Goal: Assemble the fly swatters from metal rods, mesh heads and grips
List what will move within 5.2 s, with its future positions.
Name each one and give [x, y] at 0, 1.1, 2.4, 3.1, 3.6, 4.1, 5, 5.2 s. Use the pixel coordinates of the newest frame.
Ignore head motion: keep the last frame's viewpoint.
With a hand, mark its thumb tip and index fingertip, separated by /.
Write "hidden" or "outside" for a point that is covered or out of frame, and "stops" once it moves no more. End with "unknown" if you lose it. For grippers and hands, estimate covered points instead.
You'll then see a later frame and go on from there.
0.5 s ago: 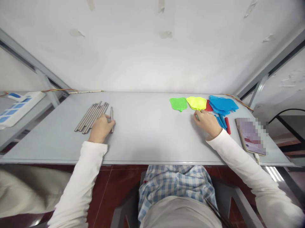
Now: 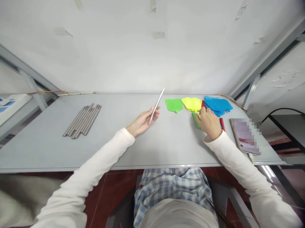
metal rod: [157, 105] [156, 113] [155, 112] [155, 113] [160, 111] [151, 90] [156, 110] [156, 108]
green grip: [196, 120] [180, 117] [181, 113] [179, 115] [177, 119] [149, 106] [138, 108] [137, 108]
green mesh swatter head: [174, 105] [174, 105] [174, 105] [174, 105] [174, 105] [173, 104] [178, 114] [184, 106]
left hand: [154, 109]/[158, 109] [149, 100]/[163, 110] [155, 101]/[160, 112] [159, 102]/[165, 114] [175, 116]/[175, 116] [156, 102]/[154, 103] [153, 111]/[153, 110] [151, 109]/[151, 108]
right hand: [197, 114]/[201, 114] [179, 119]/[180, 118] [182, 115]/[179, 113] [179, 117]/[177, 116] [174, 120]/[175, 118] [175, 113]/[173, 110] [175, 117]/[181, 109] [184, 105]/[185, 102]

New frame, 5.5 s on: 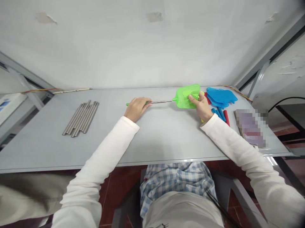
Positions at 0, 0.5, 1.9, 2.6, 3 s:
left hand: [151, 104]/[151, 103] [152, 105]/[151, 103] [152, 105]/[154, 103] stops
right hand: [190, 95]/[188, 90] [189, 95]/[187, 91] [189, 97]/[187, 93] [188, 99]/[187, 94] [200, 97]/[198, 94]

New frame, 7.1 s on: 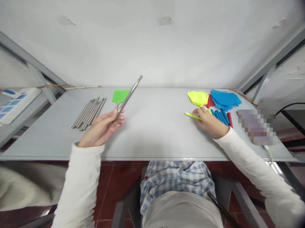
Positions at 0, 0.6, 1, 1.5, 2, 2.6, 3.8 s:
metal rod: [129, 96] [157, 102] [158, 105] [158, 106] [158, 107] [158, 107] [164, 93]
yellow grip: [193, 116] [187, 108] [183, 112] [184, 112] [185, 112] [185, 113] hidden
left hand: [121, 113]/[123, 113] [172, 105]/[171, 104] [173, 109]/[172, 107] [174, 111]/[173, 108] [172, 108]/[175, 109] [168, 104]/[172, 108] [163, 98]/[162, 105]
right hand: [199, 119]/[192, 116] [186, 111]/[183, 107] [184, 115]/[179, 111] [185, 115]/[179, 111] [185, 116]/[180, 111] [185, 116]/[180, 112] [193, 103]/[195, 99]

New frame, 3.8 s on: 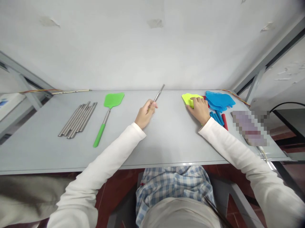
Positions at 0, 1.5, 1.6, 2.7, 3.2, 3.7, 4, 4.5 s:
metal rod: [157, 96] [162, 109] [162, 109] [159, 113] [160, 114] [160, 114] [153, 108] [122, 112]
yellow grip: hidden [134, 118] [134, 118] [129, 115] [129, 115] [129, 116] [123, 118] [115, 136]
yellow mesh swatter head: [191, 99] [190, 97] [190, 97] [186, 110] [187, 111] [186, 111] [178, 98] [127, 92]
left hand: [156, 102]/[156, 109] [160, 111]/[160, 109] [160, 112]/[161, 109] [157, 114]/[156, 113] [158, 115]/[157, 113] [159, 115]/[159, 113] [152, 110]/[151, 110] [124, 118]/[122, 110]
right hand: [188, 105]/[190, 101] [182, 108]/[183, 100] [182, 108]/[183, 101] [183, 114]/[182, 107] [182, 115]/[181, 105] [181, 114]/[180, 105] [189, 103]/[187, 103] [194, 104]/[192, 103]

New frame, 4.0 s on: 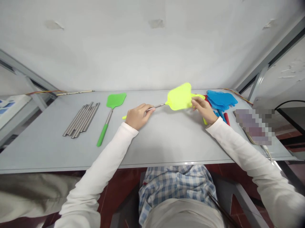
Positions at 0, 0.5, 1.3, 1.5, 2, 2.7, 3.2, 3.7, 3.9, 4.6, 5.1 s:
metal rod: [155, 107] [124, 112] [119, 115] [114, 113] [110, 117] stops
yellow grip: [126, 117] [118, 135] [115, 125] [110, 121] [102, 133] stops
yellow mesh swatter head: [180, 97] [129, 92] [127, 99] [124, 97] [119, 100] stops
metal rod: hidden hidden hidden hidden hidden [91, 116] [91, 116] [91, 116] [92, 115] [93, 106] [159, 105]
yellow grip: hidden hidden hidden hidden [171, 114] [171, 114] [171, 114] [178, 115] [179, 117] [180, 115] [182, 109]
left hand: [153, 110]/[153, 110] [126, 118]/[124, 109] [117, 124]/[116, 118] [111, 121]/[111, 116] [108, 125]/[108, 122] [86, 123]/[74, 120] [96, 123]/[88, 125] [99, 123]/[93, 120] [100, 123]/[92, 122] [98, 109]/[97, 111] [169, 107]/[166, 105]
right hand: [191, 102]/[188, 102] [195, 103]/[193, 102] [198, 109]/[199, 107] [194, 111]/[192, 108] [264, 109]/[254, 119] [210, 116]/[208, 115] [189, 115]/[191, 111] [173, 118]/[175, 115] [179, 116]/[179, 115] [180, 115]/[178, 111] [184, 110]/[179, 106]

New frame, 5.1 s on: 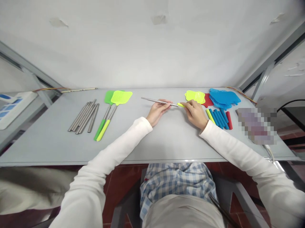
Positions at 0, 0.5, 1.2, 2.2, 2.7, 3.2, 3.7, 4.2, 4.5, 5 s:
metal rod: [160, 102] [158, 104] [160, 106] [167, 104] [169, 105] stops
yellow grip: [183, 106] [181, 107] [181, 107] hidden hidden [144, 111] hidden hidden hidden [142, 115]
yellow mesh swatter head: [195, 96] [195, 96] [195, 96] [192, 95] [202, 96] [199, 91] [198, 95] stops
yellow mesh swatter head: hidden hidden hidden [188, 97] [181, 98] stops
left hand: [170, 105]/[167, 103] [171, 108]/[168, 106] [168, 103]/[177, 103] [162, 109]/[161, 106] [165, 109]/[165, 106] stops
right hand: [185, 108]/[180, 104] [183, 110]/[176, 107] [180, 112]/[182, 110] [196, 102]/[197, 93] [204, 102]/[209, 89] [194, 100]/[195, 97] [190, 102]/[192, 100] [189, 104]/[191, 100] stops

